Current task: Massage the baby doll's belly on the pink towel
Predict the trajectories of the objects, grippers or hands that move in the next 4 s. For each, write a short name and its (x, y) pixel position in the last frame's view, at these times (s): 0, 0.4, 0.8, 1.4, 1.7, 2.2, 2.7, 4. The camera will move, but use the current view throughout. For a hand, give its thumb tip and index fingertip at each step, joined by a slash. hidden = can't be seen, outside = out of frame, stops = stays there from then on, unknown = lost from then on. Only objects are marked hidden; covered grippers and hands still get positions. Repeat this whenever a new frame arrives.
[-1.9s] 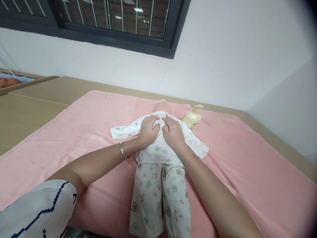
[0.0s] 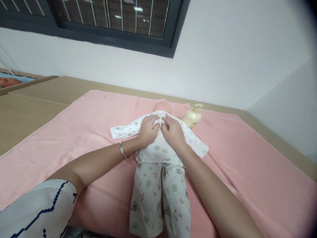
left hand: (158, 122)/(161, 118) (157, 123)/(161, 118) (158, 122)/(161, 118) (158, 123)/(161, 118) (158, 123)/(161, 118) (158, 123)/(161, 118) (157, 123)/(161, 117) (182, 96)/(191, 102)
right hand: (163, 123)/(161, 117) (164, 124)/(161, 117) (165, 125)/(161, 117) (165, 125)/(161, 117) (164, 125)/(161, 117) (163, 124)/(161, 117) (162, 124)/(161, 117) (199, 108)/(194, 107)

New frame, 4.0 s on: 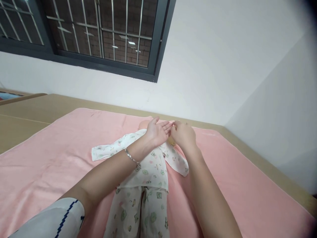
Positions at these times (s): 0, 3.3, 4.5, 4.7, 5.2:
baby doll in white patterned pajamas: (144, 176) (144, 176) (134, 176) (135, 174) (138, 176)
right hand: (176, 127)/(173, 126) (142, 140)/(139, 139) (136, 143)/(137, 135) (137, 141)/(140, 132) (142, 140)/(147, 134)

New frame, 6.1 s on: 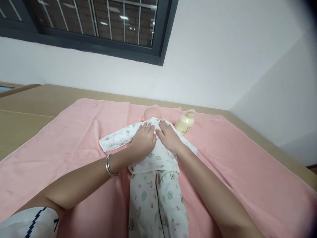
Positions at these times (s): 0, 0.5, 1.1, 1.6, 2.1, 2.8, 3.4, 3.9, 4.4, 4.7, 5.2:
right hand: (157, 128)/(156, 124) (158, 127)/(157, 123) (157, 131)/(152, 127) (158, 130)/(154, 128) (156, 130)/(152, 129) (157, 128)/(152, 124) (157, 127)/(154, 122) (154, 129)/(154, 122) unknown

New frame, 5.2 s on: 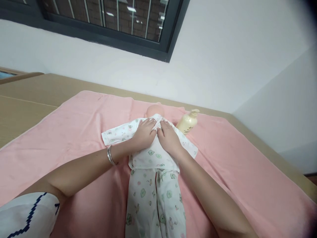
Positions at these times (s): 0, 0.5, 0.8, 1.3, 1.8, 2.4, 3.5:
left hand: (154, 128)/(156, 121) (155, 129)/(156, 121) (153, 127)/(155, 119) (150, 126)/(152, 119) (150, 126)/(152, 119) (165, 128)/(168, 122) (159, 116)/(167, 122)
right hand: (159, 128)/(158, 122) (159, 128)/(159, 121) (161, 127)/(159, 120) (160, 127)/(158, 117) (157, 129)/(156, 117) (173, 126)/(170, 117) (192, 114)/(190, 112)

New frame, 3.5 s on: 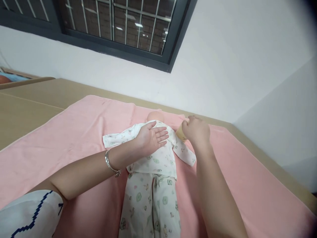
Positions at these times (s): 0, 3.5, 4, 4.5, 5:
right hand: (189, 121)/(188, 120) (115, 212)/(165, 160) (152, 141)/(152, 123) (157, 133)/(160, 126) (158, 134)/(160, 127)

